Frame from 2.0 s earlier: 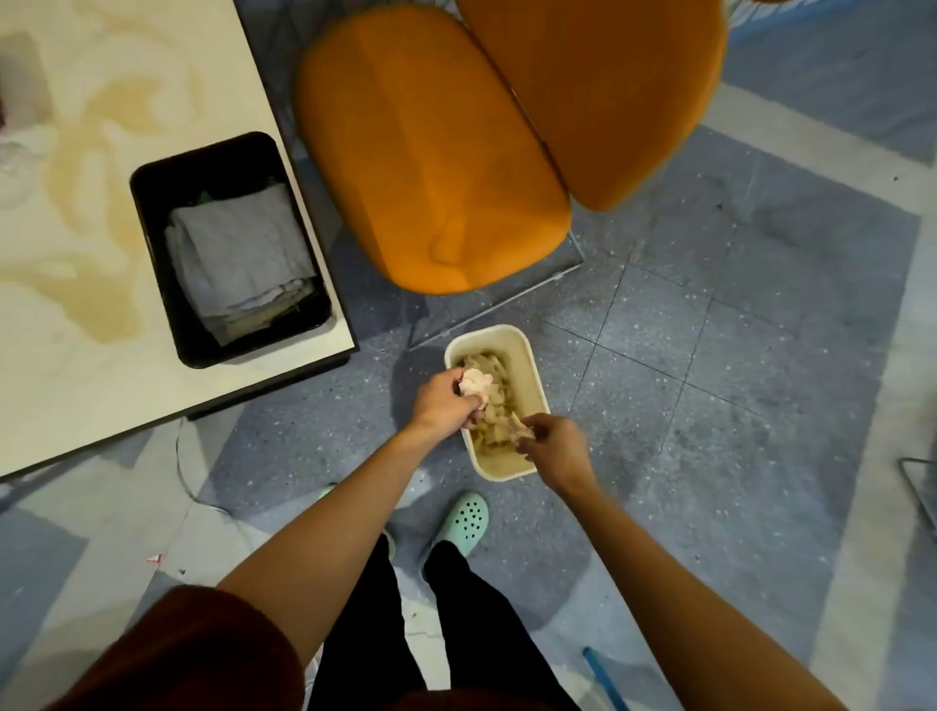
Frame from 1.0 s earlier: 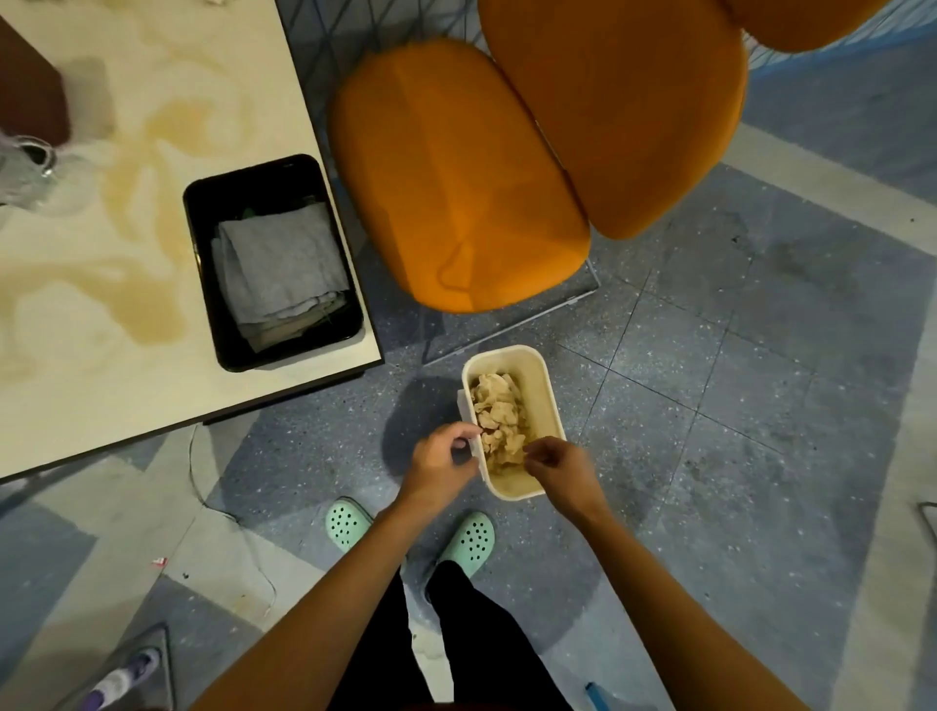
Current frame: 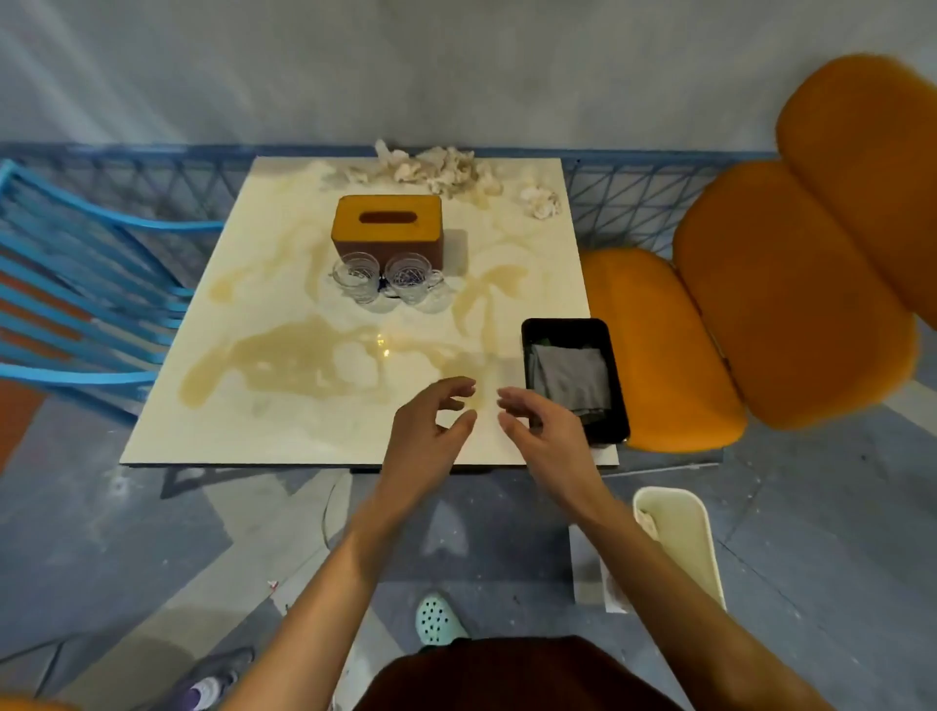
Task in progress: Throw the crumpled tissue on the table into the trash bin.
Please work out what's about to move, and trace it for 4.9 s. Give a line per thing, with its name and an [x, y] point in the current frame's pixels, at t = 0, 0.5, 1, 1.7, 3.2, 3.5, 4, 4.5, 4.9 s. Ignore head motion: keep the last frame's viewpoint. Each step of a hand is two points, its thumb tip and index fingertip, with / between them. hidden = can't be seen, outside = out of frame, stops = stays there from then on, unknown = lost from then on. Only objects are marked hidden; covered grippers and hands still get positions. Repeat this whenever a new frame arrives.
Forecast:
twisted white tissue: [353, 174] [353, 174] [353, 174] [353, 174] [347, 159] [340, 153] [341, 142] [366, 149] [439, 179]
long stained tissue: [389, 157] [389, 157] [389, 157] [389, 157] [363, 150] [366, 126] [375, 131] [405, 149] [475, 184]
left hand: [471, 407]/[475, 376] [343, 285]/[347, 259] [324, 194]/[330, 178] [327, 143]/[331, 142] [342, 151]/[338, 155] [335, 131]/[331, 134] [333, 122]/[332, 120] [356, 126]/[356, 118] [433, 157]/[436, 148]
right hand: [501, 410]/[498, 386] [387, 283]/[384, 265] [364, 171]/[362, 163] [374, 149]/[375, 144] [360, 140]/[353, 132] [364, 118]/[363, 109] [365, 108]/[369, 100] [393, 108]/[399, 97] [461, 152]/[472, 130]

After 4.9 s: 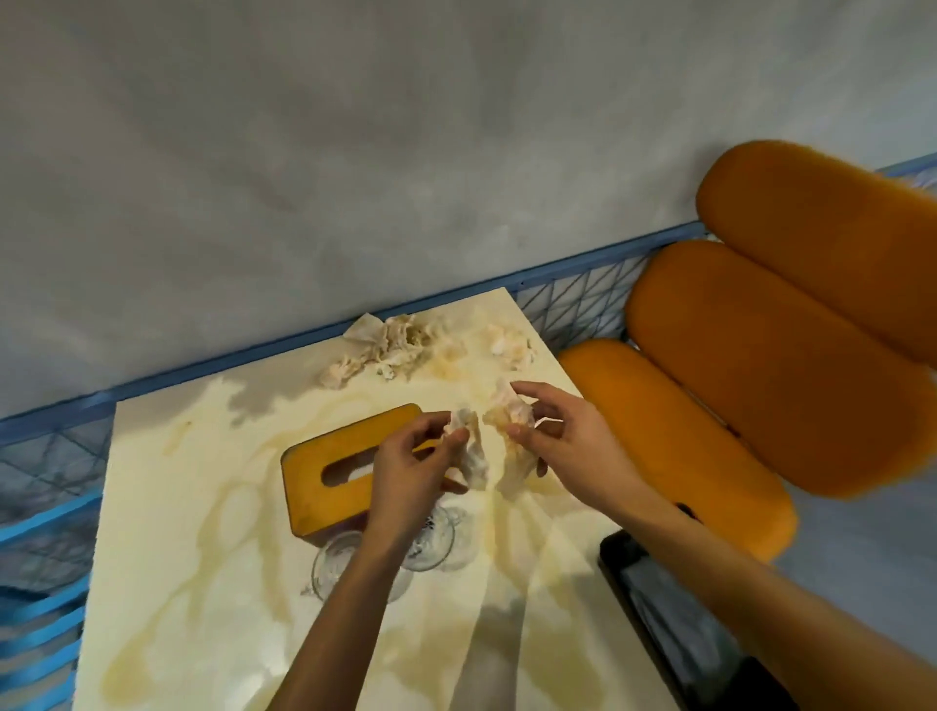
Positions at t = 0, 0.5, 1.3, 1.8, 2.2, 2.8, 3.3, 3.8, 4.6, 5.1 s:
twisted white tissue: [468, 447] [708, 632] outside outside outside hidden hidden hidden hidden hidden
long stained tissue: [511, 430] [726, 650] outside outside outside outside outside hidden hidden hidden
left hand: [462, 431]/[460, 417] [705, 616]/[698, 601] outside [873, 701]/[864, 690] outside/[833, 705] outside outside outside outside/[668, 701] [604, 601]/[571, 541]
right hand: [508, 421]/[506, 382] [777, 641]/[760, 627] outside outside outside outside outside outside outside/[755, 668] [649, 585]/[634, 509]

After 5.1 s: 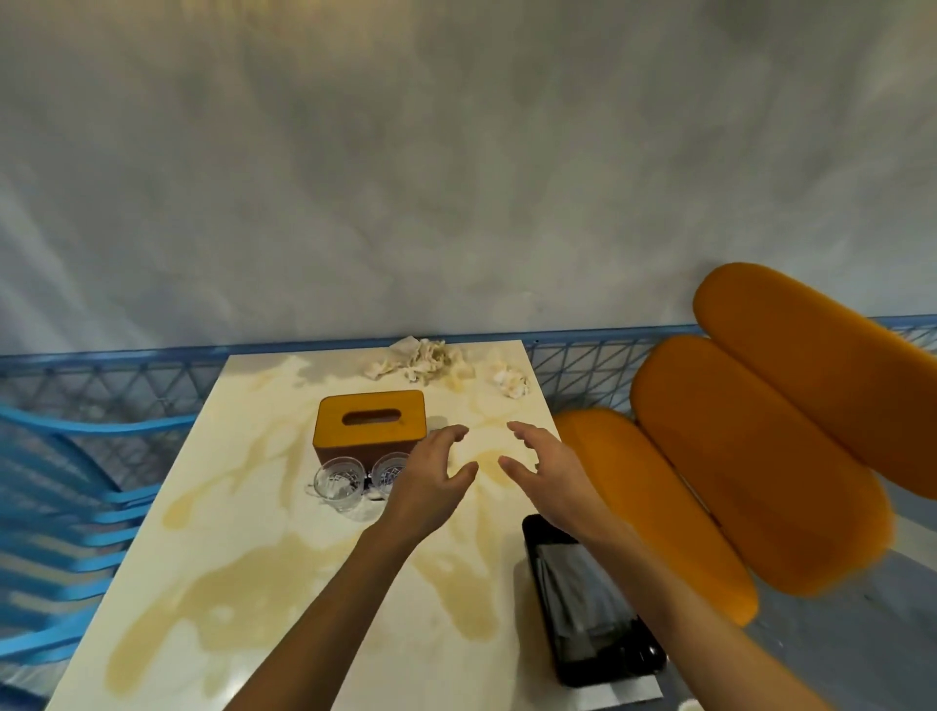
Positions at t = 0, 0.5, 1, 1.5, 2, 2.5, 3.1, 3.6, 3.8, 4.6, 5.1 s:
small crumpled tissue: [379, 368] [379, 368] [382, 368] [385, 369] [383, 361] [415, 359] [424, 472] [508, 602] [593, 676] outside outside
stained tissue scrap: [460, 368] [460, 368] [460, 368] [455, 372] [460, 362] [461, 363] [477, 476] [562, 627] [655, 691] outside outside
left hand: [473, 458]/[466, 426] [429, 367]/[431, 359] [401, 355]/[402, 351] [378, 374]/[384, 365] [381, 359]/[383, 352] [420, 353]/[418, 352] [424, 463]/[429, 448] [510, 580]/[519, 583] [595, 657]/[605, 654] outside outside
right hand: [501, 453]/[509, 419] [471, 372]/[473, 358] [465, 360]/[465, 352] [465, 366]/[456, 359] [470, 355]/[464, 354] [465, 355]/[462, 355] [480, 469]/[479, 466] [558, 617]/[560, 618] [657, 684]/[656, 684] outside outside

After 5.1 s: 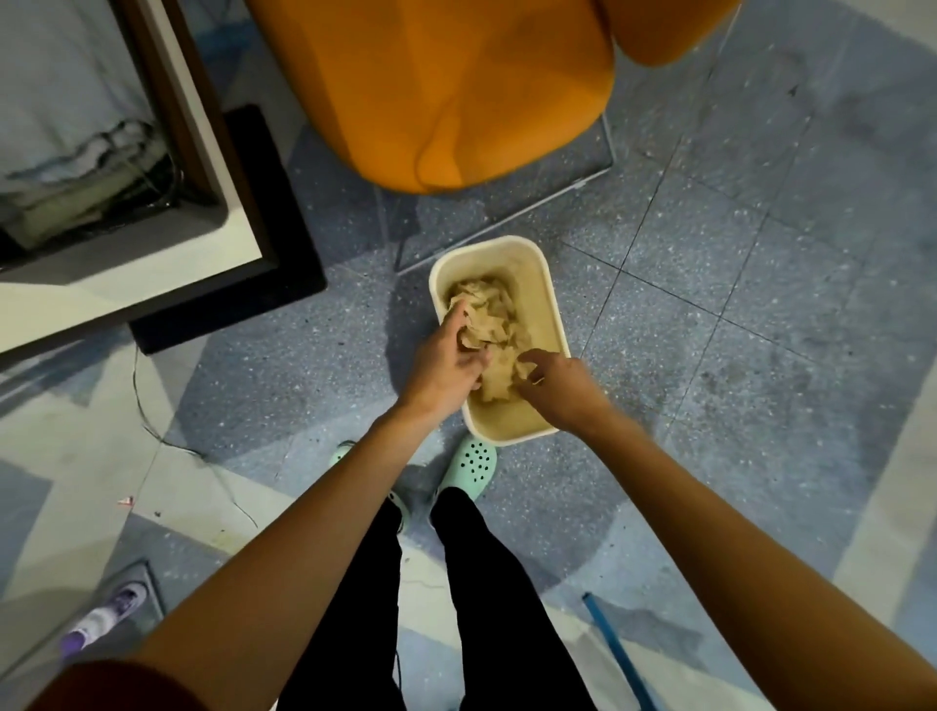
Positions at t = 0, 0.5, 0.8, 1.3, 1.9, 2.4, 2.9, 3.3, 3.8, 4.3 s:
left hand: [490, 354]/[465, 297] [398, 416]/[422, 381] [279, 479]/[299, 432] outside unknown
right hand: [524, 384]/[519, 358] [456, 401]/[452, 401] [344, 439]/[342, 435] outside unknown

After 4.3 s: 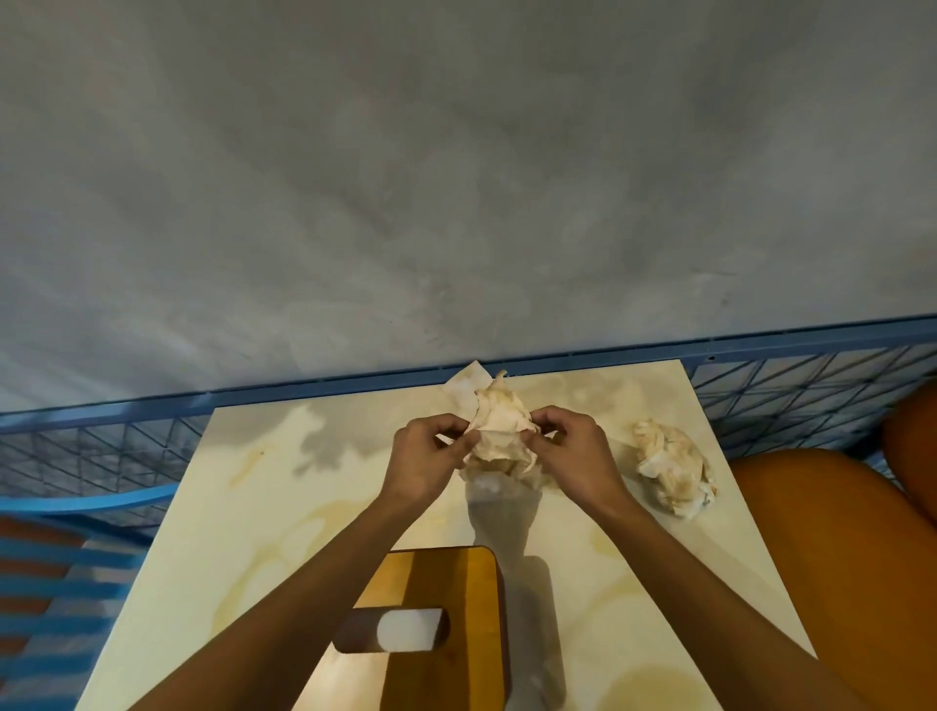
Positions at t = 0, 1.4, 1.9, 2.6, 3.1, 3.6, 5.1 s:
thin crumpled tissue: hidden [441, 367] [482, 403] [468, 407] [359, 708] hidden outside
stained tissue ball: [501, 431] [554, 474] [550, 465] [564, 449] [580, 710] hidden outside
left hand: [475, 431]/[476, 430] [444, 383]/[435, 386] [487, 412]/[485, 409] [486, 401]/[482, 398] [395, 667]/[386, 669] unknown
right hand: [523, 431]/[521, 420] [553, 493]/[546, 489] [552, 483]/[548, 475] [561, 458]/[559, 460] outside unknown

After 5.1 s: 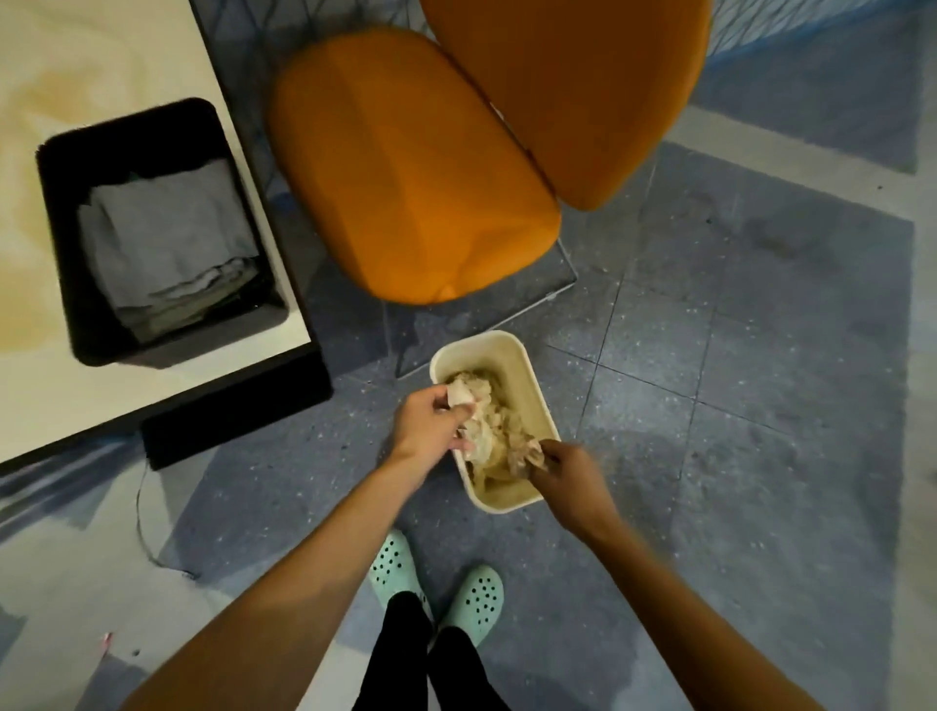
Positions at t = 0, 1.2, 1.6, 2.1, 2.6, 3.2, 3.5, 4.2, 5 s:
stained tissue ball: [527, 454] [485, 455] hidden hidden hidden hidden hidden hidden hidden
left hand: [467, 409]/[471, 401] [468, 410]/[478, 407] [390, 412]/[398, 397] [13, 491]/[3, 401] outside outside outside outside outside
right hand: [525, 466]/[526, 461] [510, 432]/[495, 445] [453, 464]/[447, 438] [86, 492]/[125, 393] outside outside outside outside outside

